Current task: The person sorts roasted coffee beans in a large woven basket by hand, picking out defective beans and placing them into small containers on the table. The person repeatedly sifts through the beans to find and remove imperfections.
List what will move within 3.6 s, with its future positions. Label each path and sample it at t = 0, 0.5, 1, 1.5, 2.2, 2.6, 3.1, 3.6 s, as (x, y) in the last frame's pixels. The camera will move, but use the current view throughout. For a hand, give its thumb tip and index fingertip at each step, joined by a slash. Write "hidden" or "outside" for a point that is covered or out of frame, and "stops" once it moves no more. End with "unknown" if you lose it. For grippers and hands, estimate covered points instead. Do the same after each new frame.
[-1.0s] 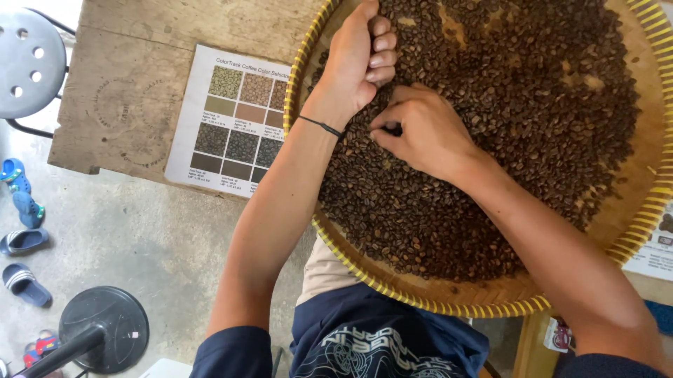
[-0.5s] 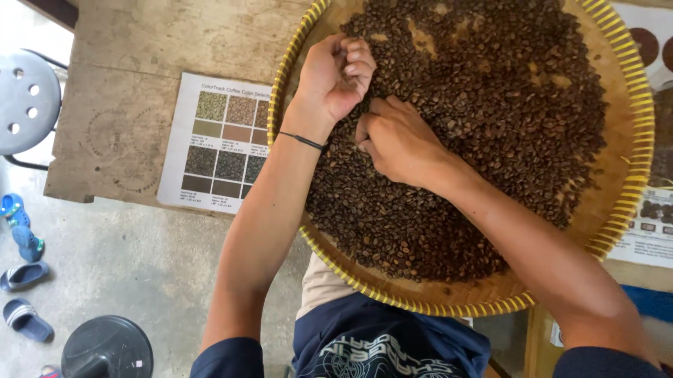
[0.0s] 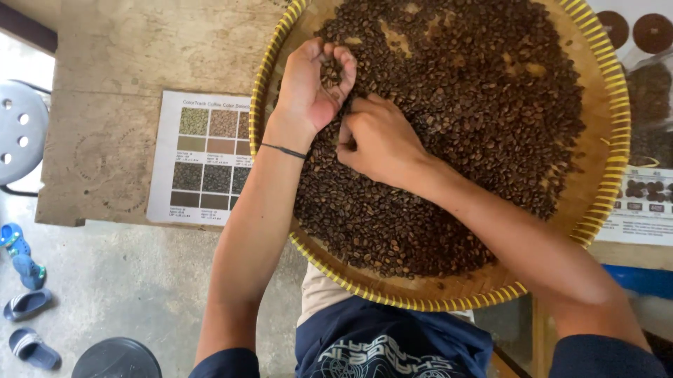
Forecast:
handful of defective coffee beans: (330, 72) (370, 93) (361, 94) (370, 91) hidden hidden (364, 91) hidden
left hand: (323, 43)/(326, 52) (370, 64)/(366, 75) (370, 61)/(362, 80) (362, 62)/(365, 71) (346, 55)/(342, 75) (349, 56)/(346, 75) (360, 63)/(360, 72) (327, 43)/(328, 67)
right hand: (342, 150)/(348, 145) (415, 72)/(405, 68) (429, 123)/(433, 118) (417, 79)/(408, 73) (401, 143)/(399, 142) (387, 147)/(385, 143) (383, 110)/(380, 105) (363, 139)/(359, 138)

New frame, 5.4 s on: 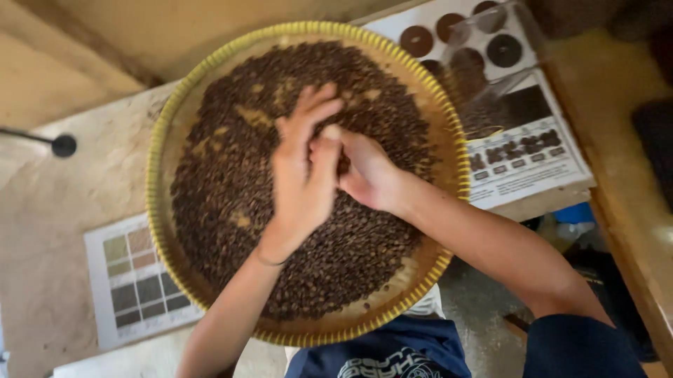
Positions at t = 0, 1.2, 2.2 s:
left hand: (332, 131)/(343, 102) (311, 180)/(293, 143) (260, 167)/(250, 146)
right hand: (327, 122)/(323, 138) (360, 171)/(345, 173) (323, 138)/(310, 139)

